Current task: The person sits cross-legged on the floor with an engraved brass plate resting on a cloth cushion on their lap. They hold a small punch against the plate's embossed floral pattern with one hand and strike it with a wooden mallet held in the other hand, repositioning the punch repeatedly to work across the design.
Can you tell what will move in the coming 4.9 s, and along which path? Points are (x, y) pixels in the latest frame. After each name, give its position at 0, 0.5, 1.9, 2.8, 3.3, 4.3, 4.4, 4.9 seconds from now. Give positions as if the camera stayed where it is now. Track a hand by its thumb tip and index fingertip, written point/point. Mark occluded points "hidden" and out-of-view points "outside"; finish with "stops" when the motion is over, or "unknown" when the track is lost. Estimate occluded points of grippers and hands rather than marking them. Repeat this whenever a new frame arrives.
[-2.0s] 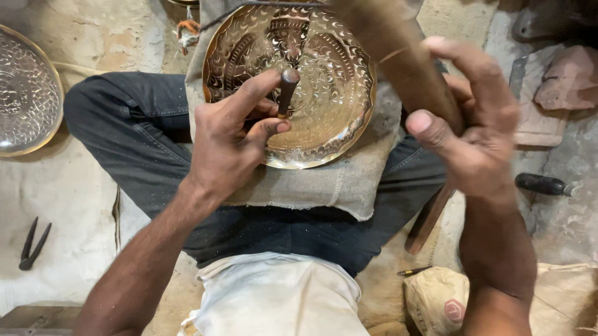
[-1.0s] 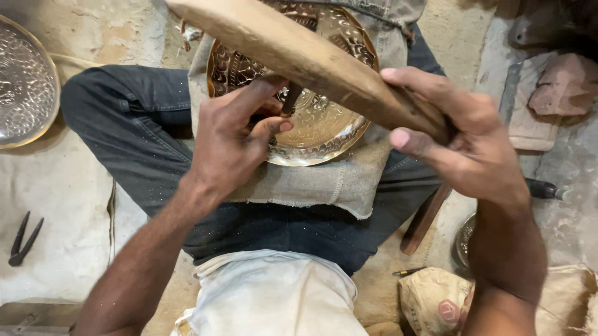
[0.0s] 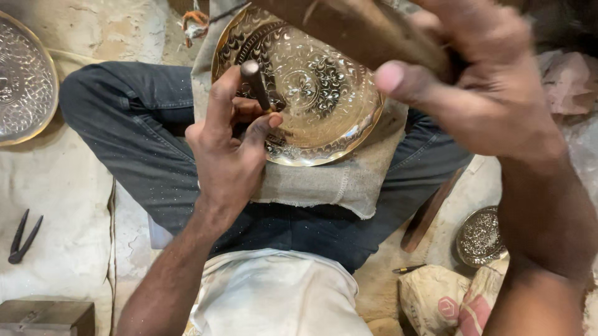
small dark metal punch: (257, 86) (263, 92) (332, 109) (318, 97) (319, 97) (247, 43) (221, 35) (333, 113)
flat wooden mallet: (350, 26) (294, 55) (439, 102) (423, 85) (378, 85) (401, 63) (377, 61) (490, 51)
left hand: (269, 111)/(244, 66) (276, 110)/(249, 69) (287, 120)/(336, 92) (302, 120)/(315, 76) (304, 122)/(315, 86) (259, 83)/(240, 23) (252, 82)/(222, 8) (318, 144)/(350, 96)
right hand: (385, 85)/(376, 22) (382, 89)/(369, 21) (394, 176)/(431, 134) (431, 142)/(458, 98) (420, 146)/(446, 101) (375, 141)/(412, 104) (363, 132)/(392, 106) (418, 110)/(462, 77)

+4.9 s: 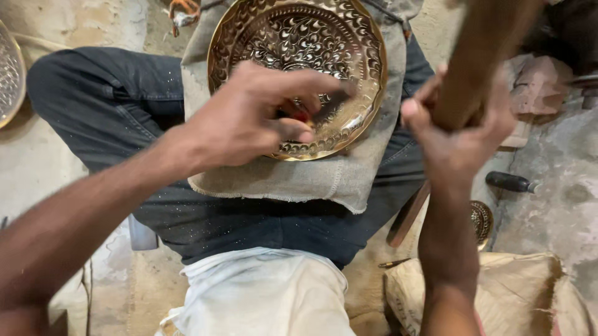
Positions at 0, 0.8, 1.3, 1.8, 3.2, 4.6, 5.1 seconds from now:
small dark metal punch: (330, 105) (346, 121) (344, 105) (346, 102) (344, 107) (342, 93) (343, 93)
flat wooden mallet: (481, 47) (396, 102) (427, 79) (402, 77) (483, 79) (504, 68) (421, 97)
left hand: (314, 138)/(348, 89) (311, 125)/(358, 102) (320, 120)/(353, 82) (319, 118)/(354, 80) (314, 117)/(351, 86) (316, 101)/(350, 71) (315, 104)/(348, 71)
right hand: (412, 104)/(454, 72) (397, 171)/(422, 148) (419, 152)/(450, 121) (426, 149)/(442, 121) (412, 147)/(446, 129) (463, 150)/(489, 111) (444, 155)/(476, 114)

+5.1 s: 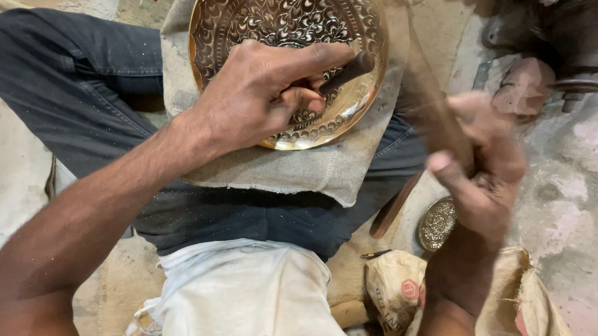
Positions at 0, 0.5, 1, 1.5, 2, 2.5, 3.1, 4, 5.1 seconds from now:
small dark metal punch: (345, 76) (344, 76) (344, 80) (334, 61) (334, 64) (334, 59) (335, 60) (331, 58) (317, 40)
flat wooden mallet: (425, 86) (418, 72) (454, 78) (519, 68) (492, 55) (469, 51) (421, 65) (418, 60) (427, 51)
left hand: (313, 87)/(353, 51) (321, 95)/(352, 57) (311, 89)/(352, 55) (296, 70)/(339, 35) (301, 75)/(336, 42) (297, 69)/(333, 31) (298, 68)/(334, 31) (304, 78)/(335, 42) (305, 55)/(326, 6)
right hand: (444, 149)/(481, 107) (442, 150)/(481, 111) (442, 162)/(485, 122) (476, 141)/(541, 97) (477, 133)/(538, 84) (457, 125)/(503, 76) (438, 133)/(491, 84) (436, 137)/(473, 87) (439, 130)/(484, 68)

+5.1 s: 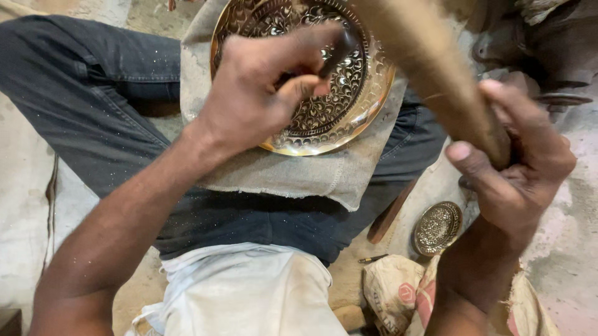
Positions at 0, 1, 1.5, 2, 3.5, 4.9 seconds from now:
small dark metal punch: (335, 58) (343, 62) (346, 58) (348, 59) (312, 53) (302, 77)
flat wooden mallet: (435, 70) (412, 59) (444, 55) (501, 47) (429, 57) (413, 54)
left hand: (322, 71)/(346, 29) (307, 70)/(346, 34) (321, 71)/(344, 35) (324, 75)/(353, 30) (306, 94)/(316, 29) (286, 103)/(305, 48)
right hand: (446, 142)/(487, 88) (445, 130)/(493, 75) (459, 134)/(497, 85) (451, 143)/(493, 94) (410, 133)/(452, 92) (425, 127)/(447, 77)

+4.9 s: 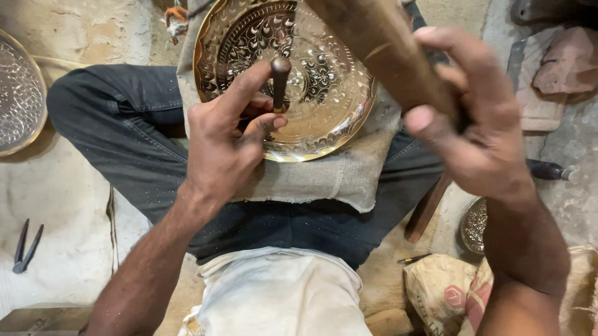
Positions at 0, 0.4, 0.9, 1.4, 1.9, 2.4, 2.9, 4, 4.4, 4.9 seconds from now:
small dark metal punch: (279, 86) (280, 87) (281, 93) (282, 87) (267, 79) (270, 80) (267, 76) (274, 76) (272, 73) (302, 83)
flat wooden mallet: (381, 45) (385, 47) (315, 59) (387, 51) (365, 49) (449, 34) (338, 50) (380, 52) (450, 26) (419, 45)
left hand: (272, 113)/(273, 59) (270, 114)/(279, 60) (267, 111)/(283, 67) (264, 115)/(281, 66) (265, 100)/(261, 54) (261, 102)/(262, 57) (259, 101)/(256, 51) (267, 104)/(264, 52) (265, 98)/(263, 53) (267, 93)/(301, 62)
right hand: (410, 119)/(422, 62) (407, 128)/(417, 64) (404, 125)/(414, 66) (405, 122)/(414, 64) (428, 118)/(456, 50) (429, 98)/(495, 19) (393, 113)/(405, 28) (395, 115)/(398, 52) (415, 107)/(448, 29) (419, 128)/(444, 88)

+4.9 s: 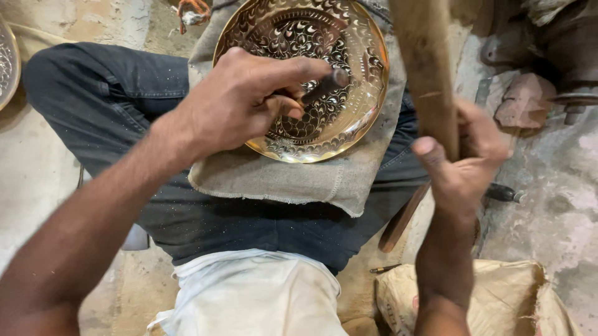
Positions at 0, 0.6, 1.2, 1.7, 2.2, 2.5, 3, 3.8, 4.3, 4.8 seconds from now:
small dark metal punch: (322, 89) (318, 93) (322, 91) (320, 92) (326, 92) (328, 91) (327, 83) (334, 85) stops
flat wooden mallet: (426, 70) (374, 73) (458, 61) (380, 67) (403, 68) (482, 58) (399, 81) (413, 71) (500, 97) (444, 68)
left hand: (285, 94)/(327, 69) (287, 96)/(330, 66) (285, 97)/(331, 68) (292, 100)/(338, 69) (291, 102)/(337, 72) (293, 97)/(338, 71) (299, 98)/(335, 62) (304, 97)/(354, 66) (298, 98)/(350, 70) (303, 96)/(354, 70)
right hand: (420, 142)/(441, 110) (410, 150)/(420, 123) (402, 153)/(420, 123) (403, 152)/(413, 130) (412, 160)/(421, 136) (403, 162)/(412, 135) (415, 153)/(433, 121) (405, 184)/(408, 165) (401, 186)/(400, 169) (407, 183)/(410, 161)

